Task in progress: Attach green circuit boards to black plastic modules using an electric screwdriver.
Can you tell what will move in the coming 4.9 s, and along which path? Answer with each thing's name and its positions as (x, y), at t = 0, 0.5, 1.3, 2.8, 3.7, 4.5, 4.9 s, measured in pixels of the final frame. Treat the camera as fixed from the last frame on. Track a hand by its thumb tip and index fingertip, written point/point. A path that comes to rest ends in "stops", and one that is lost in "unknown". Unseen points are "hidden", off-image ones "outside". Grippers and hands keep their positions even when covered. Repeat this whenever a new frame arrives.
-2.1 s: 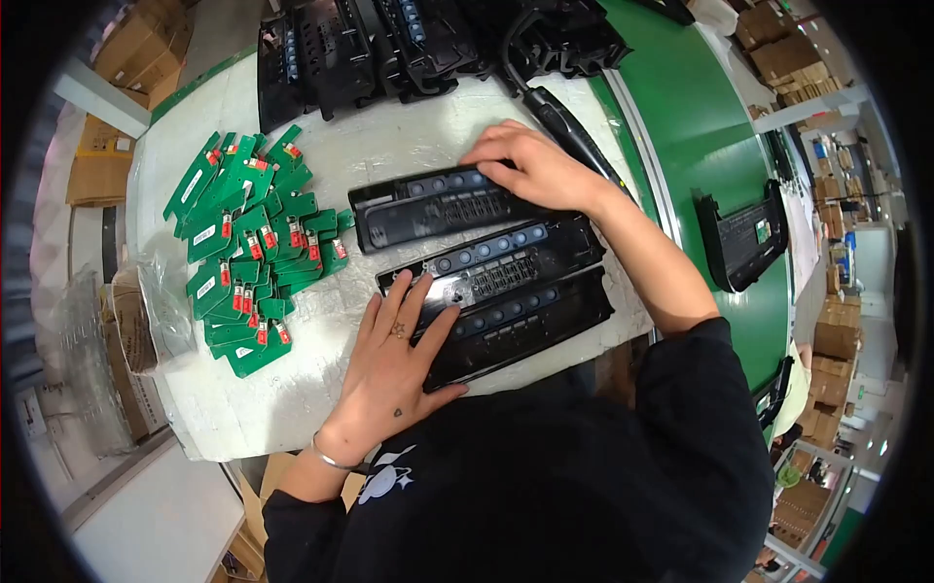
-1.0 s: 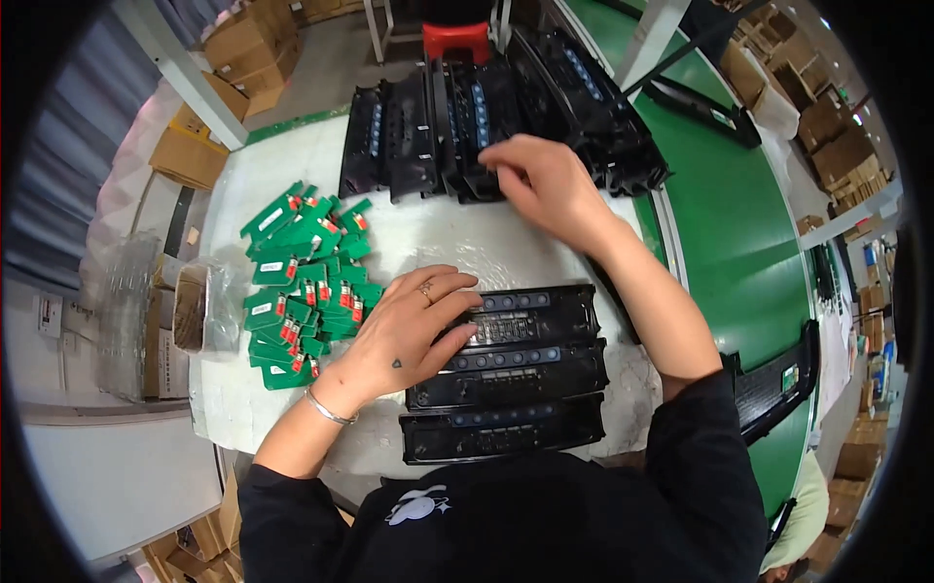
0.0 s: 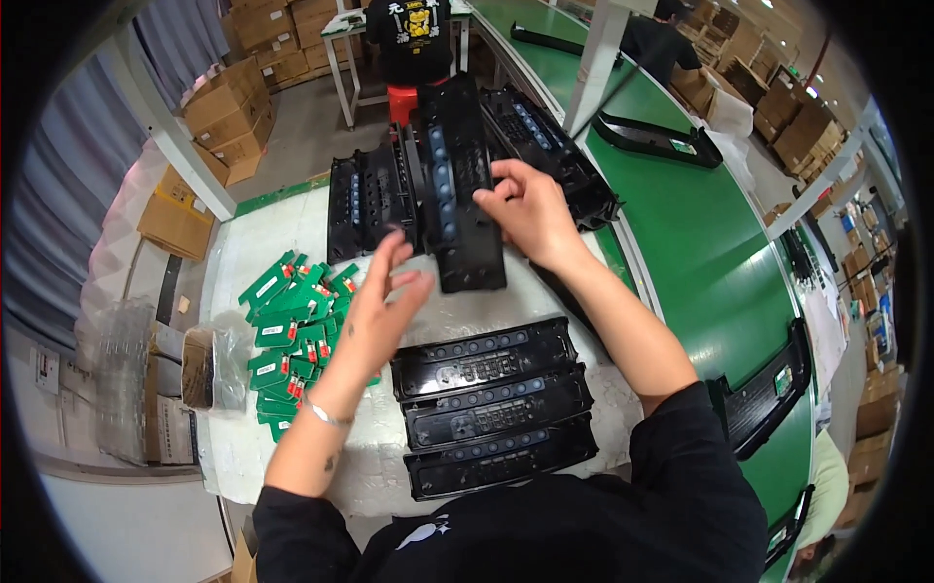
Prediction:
black plastic module: (461, 187) (494, 301) (506, 307) (474, 314) stops
black electric screwdriver: (566, 296) (575, 285) (640, 320) (614, 314) stops
left hand: (425, 277)/(400, 236) (438, 278)/(457, 261) (477, 312)/(492, 283) (433, 472)/(399, 441) (372, 474)/(355, 463) (261, 426)/(280, 381) (362, 383)/(350, 323)
right hand: (480, 198)/(493, 177) (577, 310)/(589, 279) (633, 328)/(653, 299) (590, 372)/(586, 339) (297, 386)/(265, 352) (306, 429)/(276, 420) (386, 386)/(385, 353)

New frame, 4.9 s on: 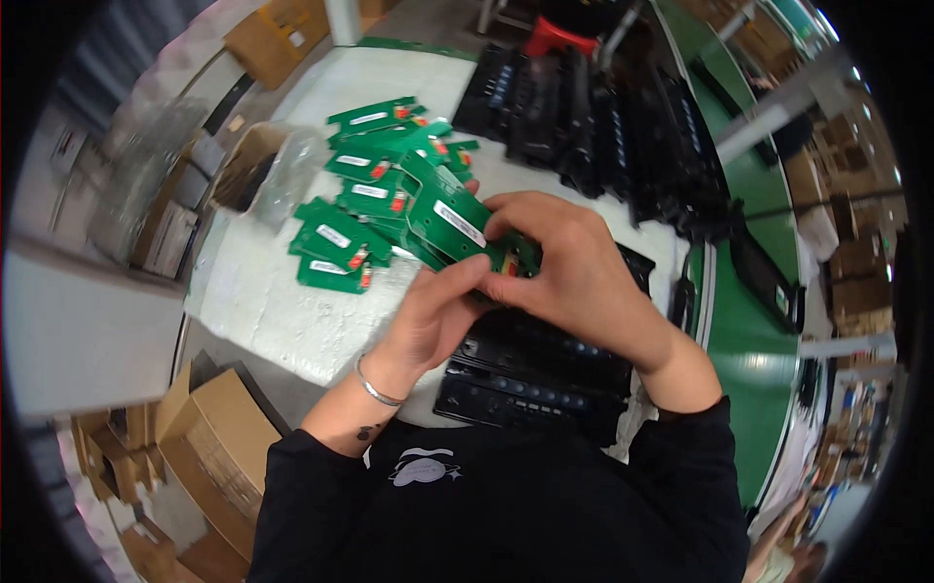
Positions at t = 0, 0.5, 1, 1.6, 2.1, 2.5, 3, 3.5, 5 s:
green circuit board: (455, 223) (585, 246) (568, 249) (571, 251) (570, 250) (571, 248) (570, 248) (574, 246) (580, 243)
green circuit board: hidden (444, 219) (433, 220) (444, 230) (446, 234) (446, 238) (442, 241) (445, 243) (565, 303)
left hand: (478, 255)/(475, 189) (452, 233)/(459, 167) (440, 238)/(449, 173) (446, 252)/(458, 182) (446, 254)/(462, 186) (445, 253)/(462, 189) (441, 252)/(459, 196) (444, 252)/(461, 198) (469, 242)/(470, 187)
right hand: (492, 271)/(511, 237) (616, 281)/(618, 250) (598, 278)/(604, 252) (609, 277)/(607, 262) (608, 275)/(608, 261) (608, 275)/(608, 260) (610, 277)/(609, 261) (607, 277)/(609, 259) (597, 333)/(601, 302)

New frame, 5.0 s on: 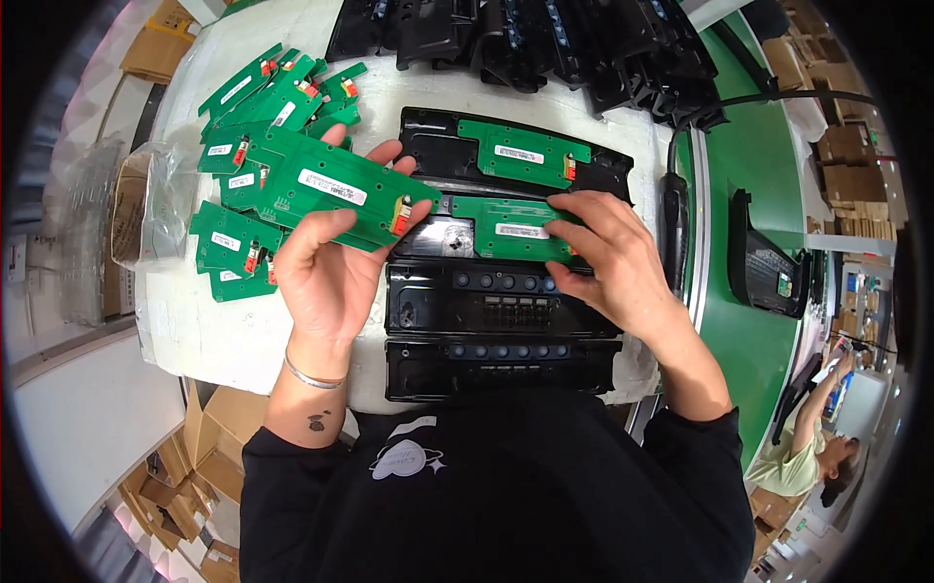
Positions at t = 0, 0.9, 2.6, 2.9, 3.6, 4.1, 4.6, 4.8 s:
green circuit board: (336, 188) (343, 194) (509, 297) (520, 310) stops
green circuit board: (277, 157) (299, 152) (376, 213) (396, 222) (539, 358) (510, 368) (513, 363) (511, 370)
left hand: (345, 210)/(347, 129) (350, 213)/(361, 133) (370, 199)/(411, 148) (385, 201)/(435, 147) (383, 320)/(362, 240) (444, 377)/(444, 363) (462, 384)/(465, 370) (421, 370)/(421, 352)
right hand: (567, 265)/(564, 227) (562, 256)/(559, 231) (573, 325)/(569, 301) (558, 327)/(562, 296) (582, 386)/(587, 356) (560, 394)/(560, 368) (570, 381)/(570, 366) (596, 355)/(600, 329)

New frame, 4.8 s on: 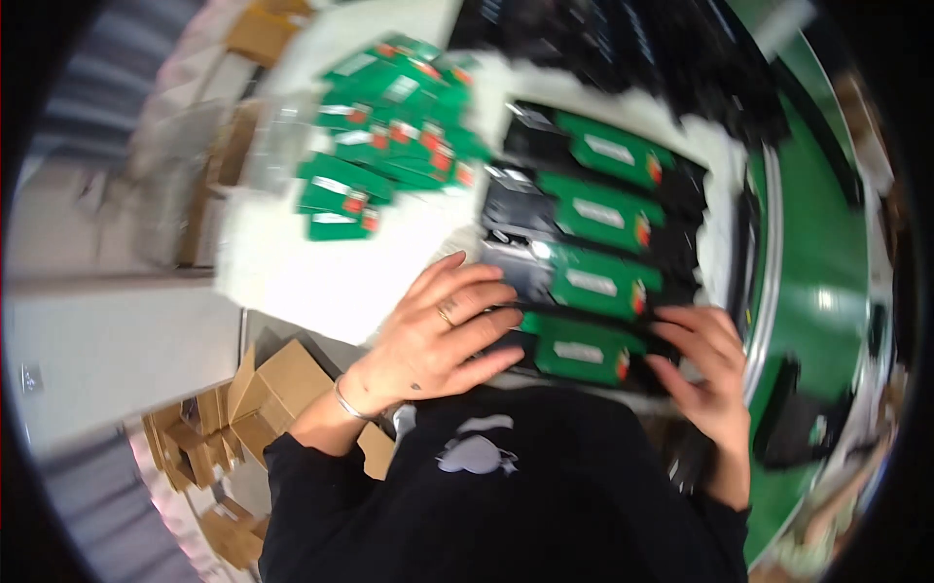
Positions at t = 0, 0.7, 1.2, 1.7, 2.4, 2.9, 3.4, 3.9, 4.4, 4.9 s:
black electric screwdriver: (747, 255) (743, 275) (763, 310) hidden hidden hidden (851, 233) (749, 81) (732, 79) (798, 139)
handful of small black screws: hidden hidden hidden (269, 122) (628, 230) (645, 244) (648, 265) (611, 265) (602, 248) (594, 227)
left hand: (502, 333)/(507, 310) (274, 147)/(277, 135) (266, 121)/(275, 126) (266, 85)/(278, 70) (654, 198)/(665, 200) (659, 194)/(670, 210) (659, 196)/(688, 230) (643, 228)/(659, 241) (629, 209)/(642, 207) (604, 178)/(627, 185)
right hand: (674, 356)/(681, 326) (732, 264)/(766, 244) (757, 298)/(752, 270) unknown

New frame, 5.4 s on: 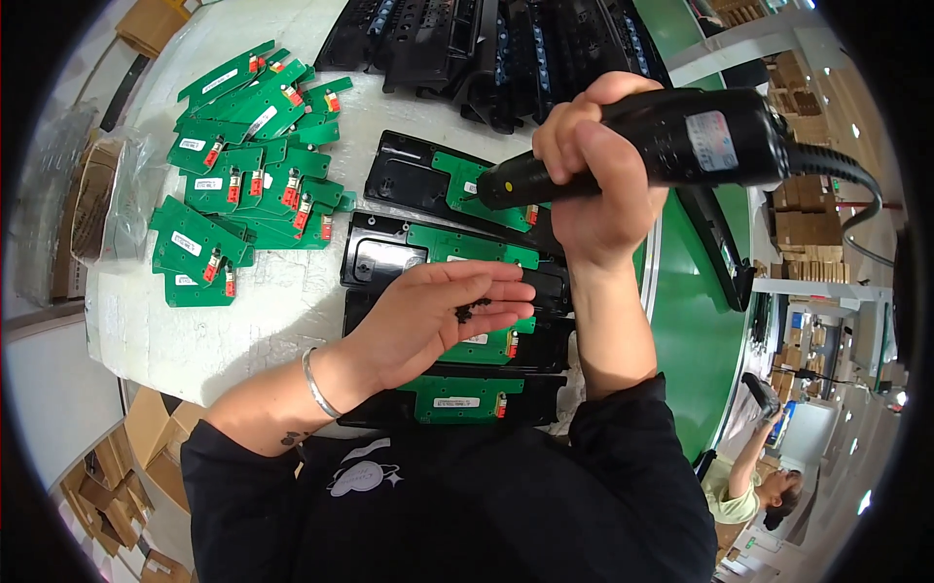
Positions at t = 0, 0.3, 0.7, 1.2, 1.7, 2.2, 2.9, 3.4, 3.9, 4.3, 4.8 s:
black electric screwdriver: (635, 146) (615, 137) (592, 118) (698, 284) (629, 115) (604, 96) (686, 290) (619, 95) (602, 80) (695, 265) (582, 64)
handful of small black screws: (468, 309) (461, 318) (446, 298) (438, 283) (456, 301) (444, 299) (431, 283) (456, 301) (437, 285) (426, 271) (451, 285)
left hand: (483, 261)/(516, 268) (487, 278)/(511, 281) (468, 253)/(487, 248) (440, 229)/(466, 234) (466, 256)/(499, 258) (466, 253)/(485, 252) (426, 225)/(457, 242) (463, 260)/(495, 266) (452, 245)/(471, 240) (424, 221)/(447, 224) (454, 239)/(494, 246)
right hand: (586, 128)/(599, 85) (553, 126)/(565, 92) (516, 117)/(527, 88) (753, 344)/(800, 257) (580, 91)/(590, 67) (546, 84)/(553, 74) (715, 360)/(771, 270) (582, 71)/(591, 53) (555, 64)/(561, 52) (750, 339)/(794, 247) (528, 50)/(529, 21)

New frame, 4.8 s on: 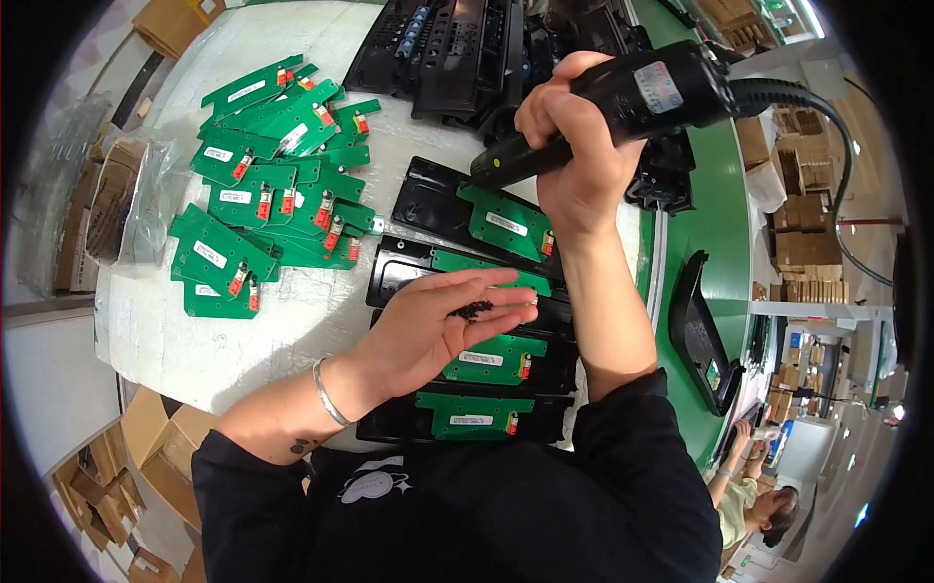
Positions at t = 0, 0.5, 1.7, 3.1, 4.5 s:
black electric screwdriver: (606, 114) (568, 95) (670, 171) (705, 297) (753, 378)
handful of small black screws: (470, 310) (451, 300) (475, 329) (480, 334) (464, 328)
left hand: (475, 267)/(511, 274) (486, 279)/(500, 275) (484, 291)/(512, 300) (484, 290)/(521, 302) (468, 287)/(484, 296)
right hand: (558, 97)/(560, 68) (504, 92)/(511, 80) (649, 143)/(656, 127) (699, 291)/(728, 231) (712, 421)/(761, 369)

